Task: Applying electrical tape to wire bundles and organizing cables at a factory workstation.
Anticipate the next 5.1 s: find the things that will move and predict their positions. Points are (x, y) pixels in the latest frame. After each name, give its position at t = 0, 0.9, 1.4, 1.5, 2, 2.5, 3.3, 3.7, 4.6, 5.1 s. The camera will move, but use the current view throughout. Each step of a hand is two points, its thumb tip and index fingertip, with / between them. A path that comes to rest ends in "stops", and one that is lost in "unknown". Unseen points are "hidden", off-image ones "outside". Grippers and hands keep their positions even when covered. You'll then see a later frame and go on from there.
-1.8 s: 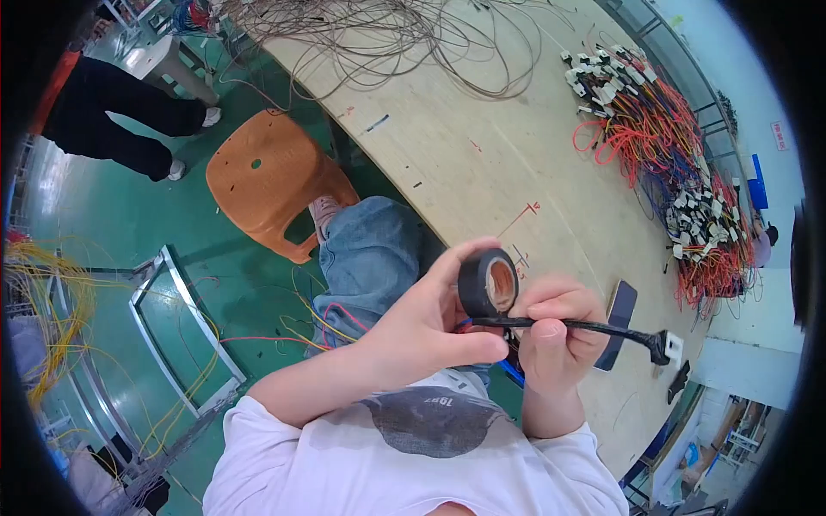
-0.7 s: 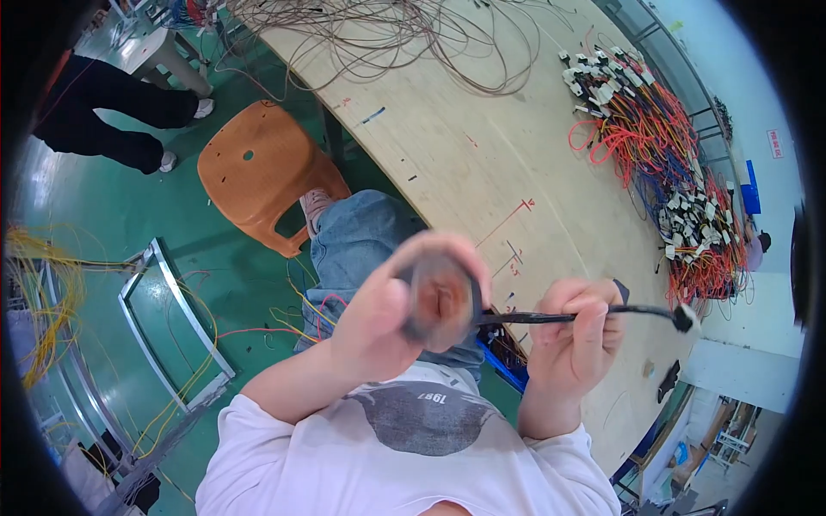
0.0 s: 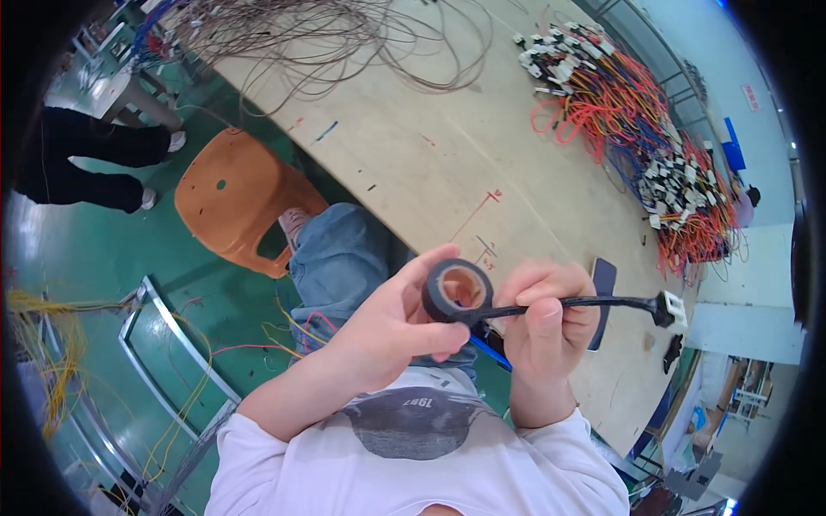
black electrical tape roll: (458, 292) (461, 306) (396, 264) (406, 319) (440, 284) (450, 332) (377, 410) (429, 350) (363, 288) (378, 288)
multicolored wire harness with connectors: (497, 311) (488, 310) (462, 293) (468, 299) (481, 307) (458, 276) (377, 357) (221, 333) (342, 306) (327, 314)
left hand: (463, 340)/(462, 261) (468, 336)/(442, 275) (389, 263)/(423, 264) (401, 330)/(430, 281) (444, 293)/(456, 292) (431, 318)/(428, 310) (320, 388)/(315, 384) (211, 292)/(216, 273) (347, 326)/(330, 306) (323, 359)/(327, 359)
right hand: (541, 306)/(533, 301) (554, 289)/(542, 291) (566, 269)/(552, 275) (573, 260)/(557, 266) (559, 287)/(549, 289) (509, 214)/(500, 214) (414, 393)/(407, 395) (435, 353)/(433, 358) (353, 296)/(357, 285) (373, 301)/(375, 279)

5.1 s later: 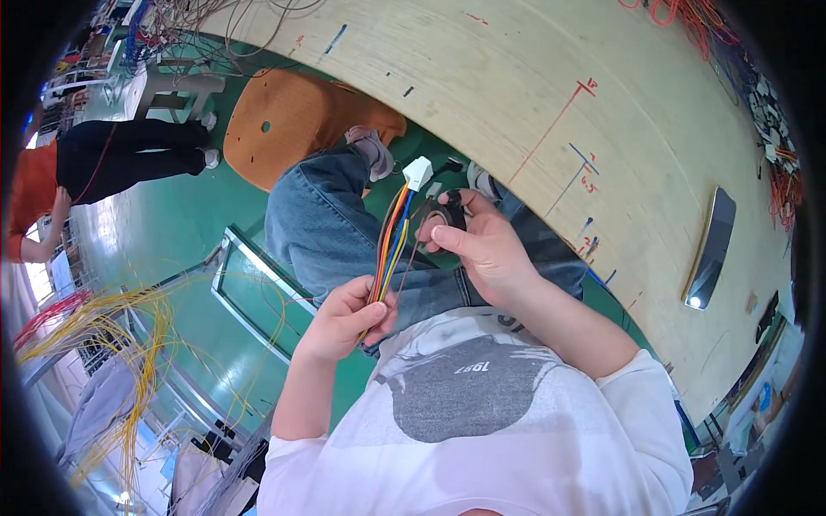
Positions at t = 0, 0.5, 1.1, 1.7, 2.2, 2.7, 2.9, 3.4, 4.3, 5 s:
black electrical tape roll: (447, 217) (465, 209) (493, 253) (387, 267) (434, 303) (466, 281) (453, 287) (454, 273) (461, 273) (427, 276)
multicolored wire harness with connectors: (388, 252) (398, 255) (425, 267) (343, 297) (388, 326) (417, 323) (408, 323) (410, 298) (404, 321) (379, 319)
left hand: (384, 306)/(391, 304) (388, 318)/(395, 311) (432, 289)/(418, 238) (339, 295)/(344, 279) (355, 324)/(367, 275) (307, 275)/(391, 245) (314, 278)/(390, 252) (370, 312)/(359, 238) (362, 326)/(373, 258) (344, 329)/(346, 259)
right hand: (439, 234)/(443, 204) (430, 221)/(452, 191) (463, 269)/(482, 233) (358, 309)/(367, 257) (420, 324)/(410, 293) (454, 316)/(447, 280) (442, 317)/(434, 283) (440, 302)/(424, 260) (445, 311)/(436, 265) (418, 305)/(409, 268)

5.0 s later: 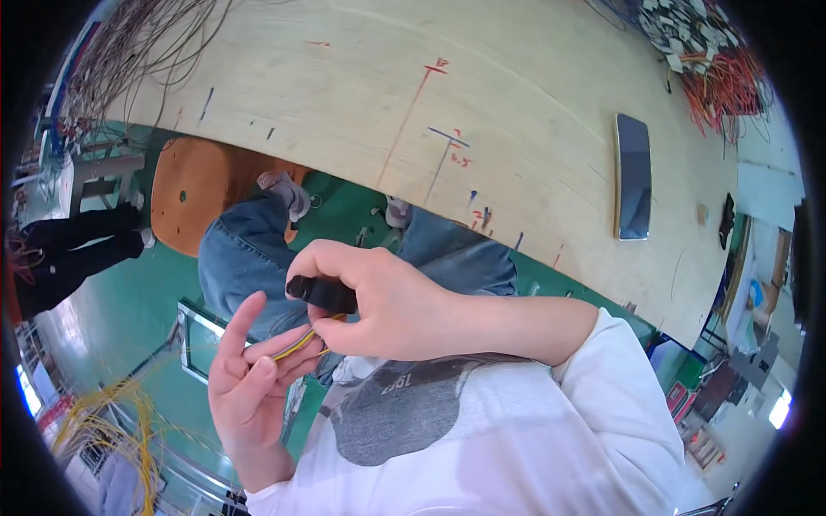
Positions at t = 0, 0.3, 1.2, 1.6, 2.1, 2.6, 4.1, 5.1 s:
black electrical tape roll: (327, 294) (338, 291) (333, 287) (335, 286) (355, 277) (352, 278) (361, 275) (338, 309)
multicolored wire harness with connectors: (297, 344) (307, 342) (303, 335) (305, 335) (316, 330) (316, 330) (332, 288) (333, 292)
left hand: (268, 360)/(260, 298) (276, 359)/(266, 298) (267, 352)/(260, 298) (243, 351)/(262, 303) (237, 338)/(278, 291) (279, 352)/(276, 291) (314, 306)/(316, 306) (321, 310)/(327, 311)
right hand: (326, 323)/(308, 291) (334, 317)/(317, 285) (336, 312)/(318, 280) (334, 306)/(315, 277) (352, 304)/(336, 274) (350, 304)/(332, 274) (369, 280)/(351, 276) (332, 305)/(317, 269)

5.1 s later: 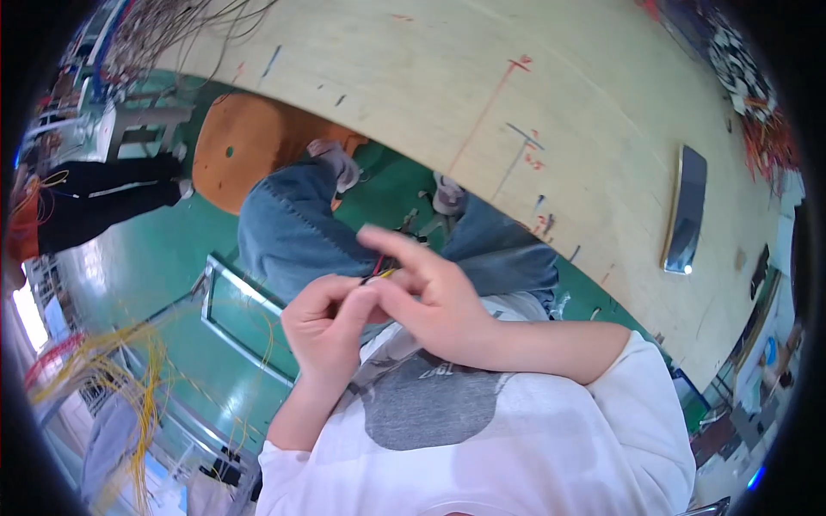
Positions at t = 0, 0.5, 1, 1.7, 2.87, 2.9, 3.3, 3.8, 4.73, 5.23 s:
black electrical tape roll: (386, 292) (372, 305) (385, 282) (465, 274) (521, 246) (519, 244) (521, 243) (522, 237) (529, 230) (529, 227)
multicolored wire harness with connectors: (381, 273) (374, 294) (384, 298) (442, 240) (507, 208) (508, 207) (510, 202) (512, 197) (511, 205) (509, 198)
left hand: (366, 290)/(371, 292) (345, 288)/(348, 283) (370, 313)/(369, 295) (441, 277)/(432, 278) (499, 233)/(495, 240) (498, 234)/(492, 240) (499, 237)/(490, 240) (500, 227)/(489, 236) (488, 234)/(490, 238) (490, 239)/(486, 239)
right hand: (379, 287)/(367, 247) (392, 305)/(395, 301) (401, 306)/(402, 301) (489, 238)/(483, 218) (551, 166)/(542, 150) (551, 167)/(542, 150) (545, 158)/(540, 138) (550, 153)/(546, 135) unknown

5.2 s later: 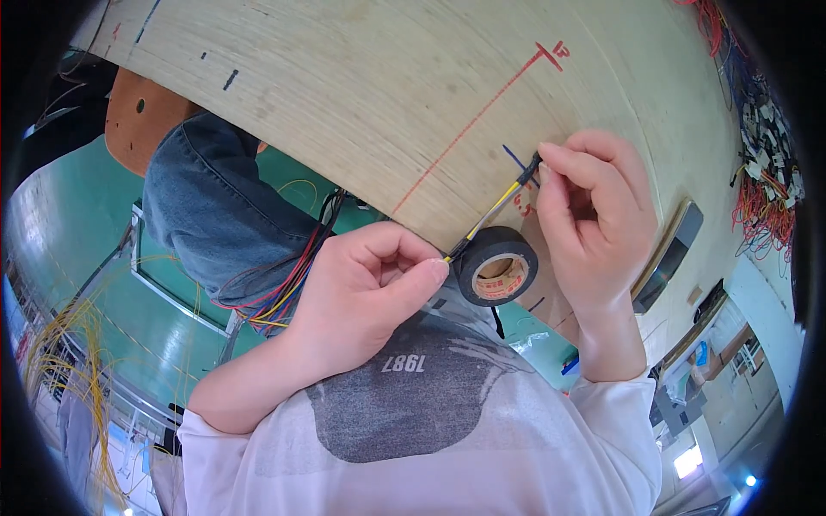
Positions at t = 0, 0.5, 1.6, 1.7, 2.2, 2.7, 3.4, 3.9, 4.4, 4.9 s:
black electrical tape roll: (496, 267) (497, 268) (394, 351) (378, 358) (396, 355) (423, 360) (444, 350) (433, 381) (349, 381) (352, 352)
multicolored wire harness with connectors: (478, 227) (479, 230) (360, 329) (362, 324) (332, 362) (356, 385) (399, 331) (385, 371) (387, 394) (385, 392)
left hand: (443, 275)/(437, 270) (439, 265)/(441, 267) (345, 341)/(344, 312) (347, 328)/(356, 288) (290, 385)/(301, 360) (263, 373)/(287, 351) (379, 351)/(368, 343) (345, 388)/(358, 391) (359, 397)/(349, 382) (333, 360)/(316, 388)
right hand: (551, 174)/(555, 157) (549, 175)/(555, 158) (380, 368)/(376, 345) (366, 370)/(355, 352) (378, 360)/(360, 335) (402, 363)/(395, 342) (409, 354)/(411, 347) (406, 383)/(406, 377) (421, 409)/(400, 387) (452, 417)/(424, 385)

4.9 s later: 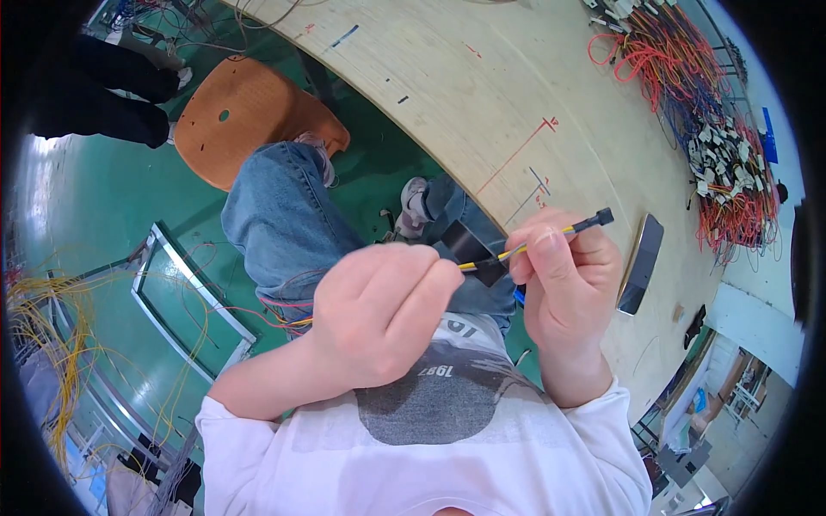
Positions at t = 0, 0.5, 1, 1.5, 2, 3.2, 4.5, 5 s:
black electrical tape roll: (470, 250) (471, 282) (463, 242) (466, 252) (480, 234) (488, 302) (442, 230) (457, 288)
multicolored wire harness with connectors: (499, 258) (503, 276) (492, 268) (489, 269) (473, 284) (473, 262) (469, 245) (454, 243)
left hand: (439, 280)/(445, 272) (424, 329)/(416, 329) (446, 294)/(431, 276) (477, 291)/(468, 274) (465, 300)/(447, 212) (464, 307)/(476, 258) (453, 246)/(431, 199) (448, 260)/(449, 249)
right hand: (549, 228)/(526, 237) (598, 203)/(555, 222) (597, 224)/(550, 231) (553, 238)/(527, 241) (505, 275)/(508, 272) (517, 228)/(508, 232) (476, 244)/(481, 248) (465, 238)/(463, 239)

